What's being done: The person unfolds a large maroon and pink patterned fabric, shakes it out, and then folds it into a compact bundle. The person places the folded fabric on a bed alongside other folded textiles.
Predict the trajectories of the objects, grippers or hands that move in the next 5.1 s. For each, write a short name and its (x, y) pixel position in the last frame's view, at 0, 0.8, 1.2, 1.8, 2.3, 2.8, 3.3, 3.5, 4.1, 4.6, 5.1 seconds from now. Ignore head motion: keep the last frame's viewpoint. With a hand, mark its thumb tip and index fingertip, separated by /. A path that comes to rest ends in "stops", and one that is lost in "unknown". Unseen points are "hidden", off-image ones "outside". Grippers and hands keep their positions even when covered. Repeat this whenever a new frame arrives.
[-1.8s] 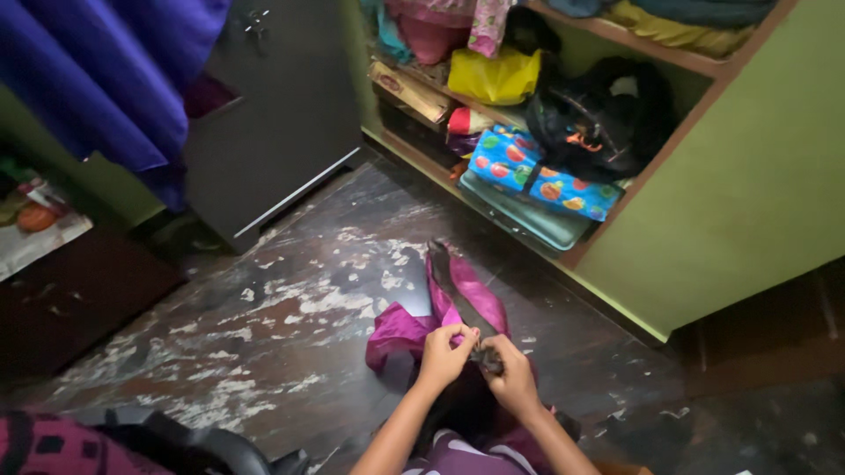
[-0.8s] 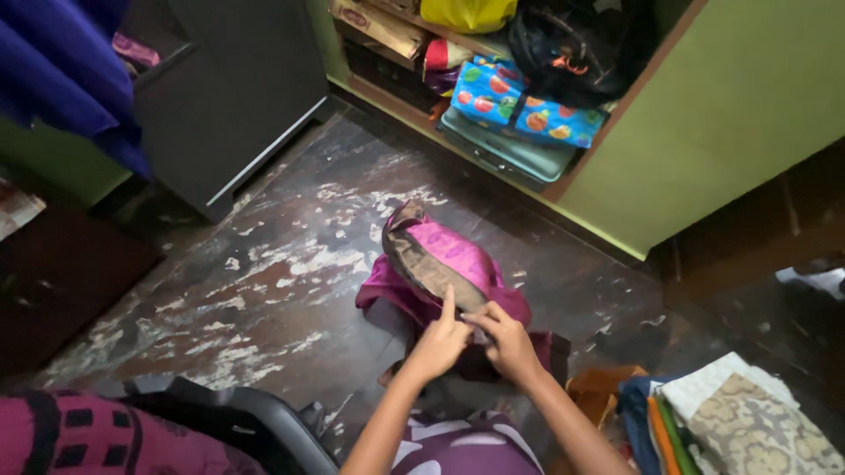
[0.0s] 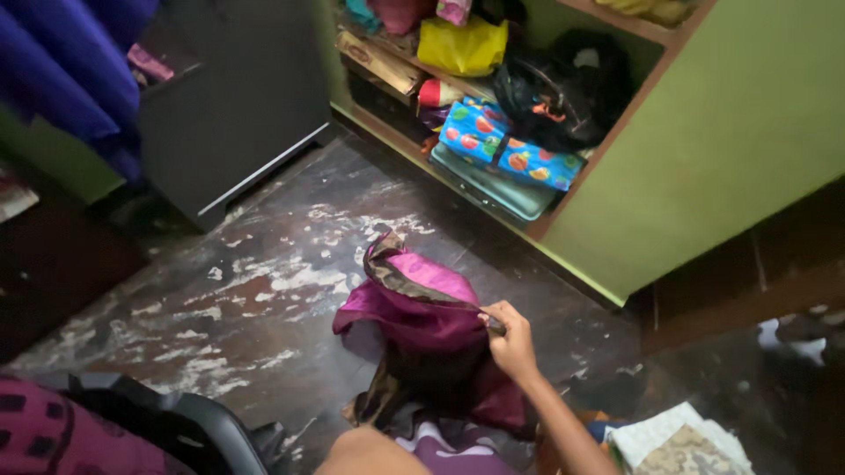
maroon and pink fabric with gold border: (425, 310) (418, 321) (415, 324) (407, 329) (410, 334) (407, 336) (407, 321) (408, 325) (423, 363) (411, 365) (408, 366)
left hand: (429, 363)/(418, 334) (458, 355)/(457, 350) (442, 353)/(448, 364) (441, 385)/(444, 392) (431, 370)/(438, 374) (428, 366)/(439, 374) (423, 381)/(412, 338) (447, 383)/(426, 344) (497, 473)/(476, 421) (437, 399)/(420, 387) (457, 400)/(443, 380)
right hand: (488, 322)/(481, 311) (474, 346)/(466, 333) (458, 376)/(441, 346) (473, 348)/(466, 336) (446, 375)/(438, 364) (448, 381)/(442, 370) (503, 371)/(497, 360) (521, 363)/(518, 355) (535, 338)/(531, 334) (541, 340)/(531, 336) (542, 339)/(533, 335)

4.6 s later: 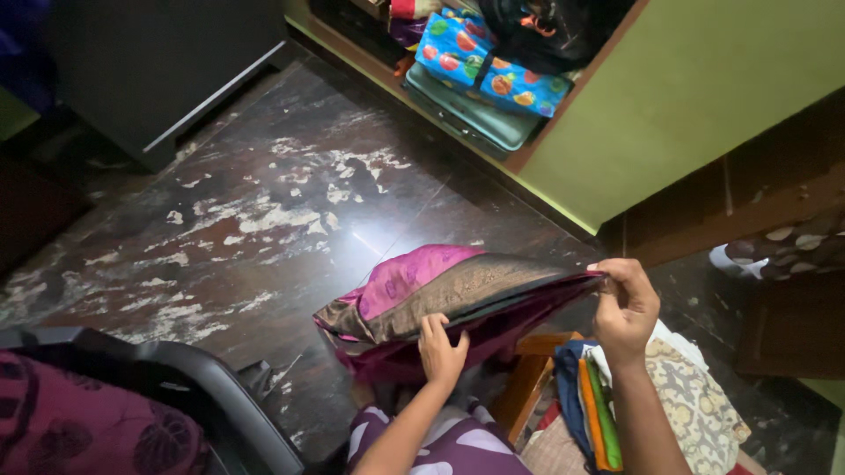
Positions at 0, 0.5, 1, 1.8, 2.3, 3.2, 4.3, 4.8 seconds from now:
maroon and pink fabric with gold border: (446, 303) (443, 304) (457, 311) (464, 309) (460, 303) (452, 304) (456, 301) (459, 304)
left hand: (463, 334)/(445, 323) (485, 335)/(470, 316) (454, 306)/(446, 302) (455, 315)/(457, 290) (457, 321)/(455, 307) (430, 286)/(435, 276) (452, 305)/(453, 299) (455, 303)/(452, 298)
right hand: (606, 278)/(598, 275) (607, 278)/(600, 274) (610, 273)/(601, 270) (606, 269)/(598, 265) (602, 269)/(591, 263) (608, 270)/(595, 262) (621, 261)/(615, 258) (623, 265)/(616, 260)

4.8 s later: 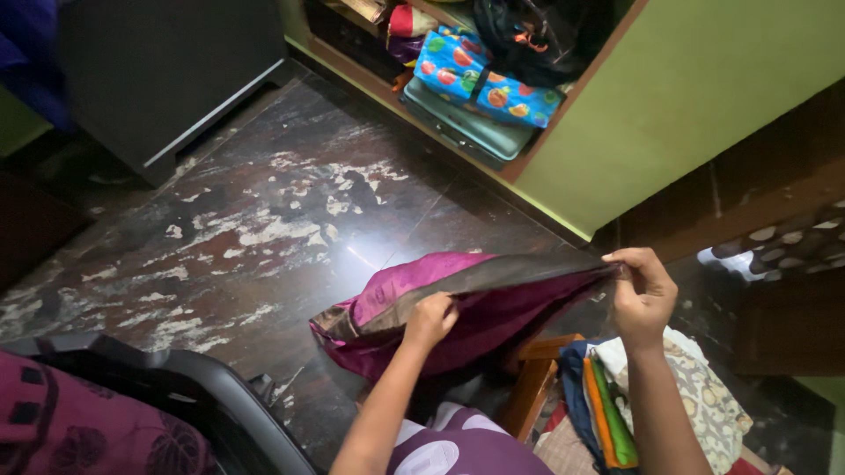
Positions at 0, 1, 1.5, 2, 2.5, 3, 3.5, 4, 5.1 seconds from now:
maroon and pink fabric with gold border: (459, 310) (455, 303) (464, 325) (459, 329) (465, 328) (460, 308) (458, 309) (465, 306) (512, 262)
left hand: (454, 309)/(451, 304) (481, 326)/(468, 298) (443, 314)/(452, 297) (449, 315)/(453, 305) (451, 323)/(458, 316) (479, 329)/(474, 323) (470, 327)/(473, 320) (477, 317)/(474, 314) (360, 147)/(369, 126)
right hand: (620, 267)/(613, 262) (617, 261)/(610, 257) (626, 250)/(622, 251) (612, 249)/(607, 250) (610, 253)/(606, 254) (610, 253)/(604, 255) (608, 252)/(602, 253) (603, 251)/(599, 253) (775, 198)/(767, 213)

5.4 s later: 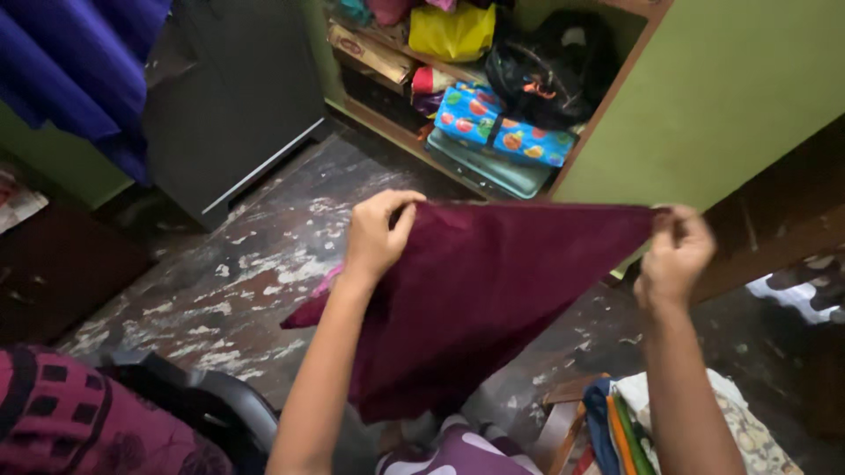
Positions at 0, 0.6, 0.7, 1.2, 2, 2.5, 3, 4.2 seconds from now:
maroon and pink fabric with gold border: (469, 290) (475, 308) (478, 304) (458, 326) (420, 337) (420, 349) (439, 332) (461, 304)
left hand: (415, 201)/(421, 192) (437, 265)/(438, 259) (439, 264)/(440, 258) (461, 350)/(487, 336) (467, 323)/(472, 291) (463, 351)/(476, 333) (456, 325)/(460, 313) (334, 277)/(355, 256)
right hand: (660, 203)/(658, 209) (643, 234)/(639, 234) (640, 238)/(635, 236) (618, 210)/(612, 211) (483, 313)/(481, 306) (480, 315)/(477, 299) (509, 256)/(508, 259) (631, 191)/(627, 202)

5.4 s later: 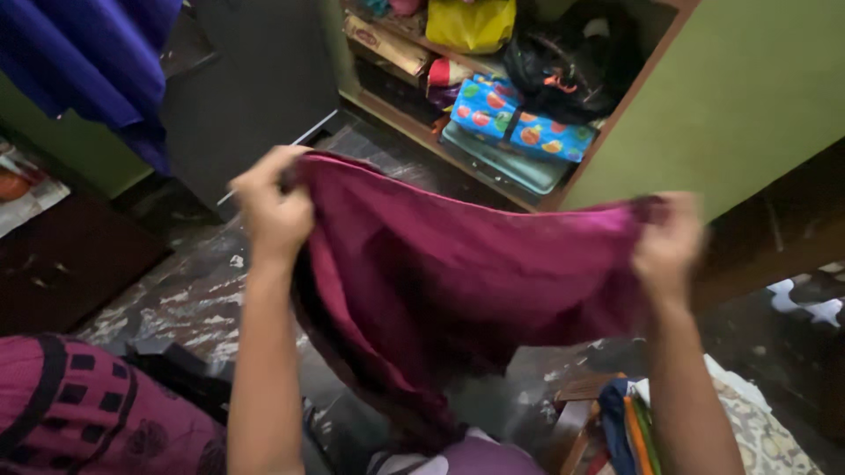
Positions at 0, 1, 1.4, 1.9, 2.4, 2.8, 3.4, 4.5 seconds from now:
maroon and pink fabric with gold border: (456, 277) (465, 316) (463, 316) (488, 301) (502, 290) (484, 268) (443, 218) (427, 219)
left hand: (303, 168)/(306, 151) (475, 253)/(491, 233) (425, 288)/(433, 253) (358, 323)/(361, 298) (343, 331)/(343, 319) (354, 325)/(354, 317) (406, 245)/(409, 248) (405, 220)/(414, 218)
right hand: (662, 218)/(660, 209) (488, 260)/(485, 237) (494, 255)/(498, 240) (559, 202)/(554, 193) (581, 153)/(573, 146) (554, 92)/(549, 82) (474, 164)/(478, 155) (429, 238)/(426, 222)

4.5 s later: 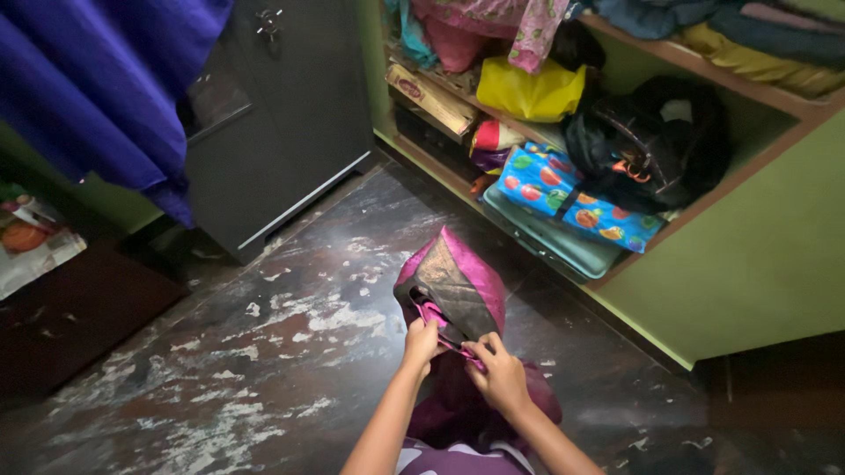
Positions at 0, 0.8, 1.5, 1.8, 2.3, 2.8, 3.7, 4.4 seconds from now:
maroon and pink fabric with gold border: (462, 330) (467, 333) (457, 339) (454, 342) (451, 339) (447, 334) (437, 338) (483, 340)
left hand: (436, 319)/(446, 317) (469, 358)/(470, 338) (453, 338)/(456, 330) (450, 338)/(452, 329) (463, 358)/(464, 345) (458, 354)/(461, 345) (452, 351)/(451, 334) (417, 321)/(418, 311)
right hand: (466, 365)/(464, 345) (486, 325)/(493, 316) (472, 387)/(451, 376) (481, 386)/(449, 361) (491, 338)/(491, 334) (489, 349)/(485, 340) (470, 378)/(463, 356) (576, 307)/(567, 290)

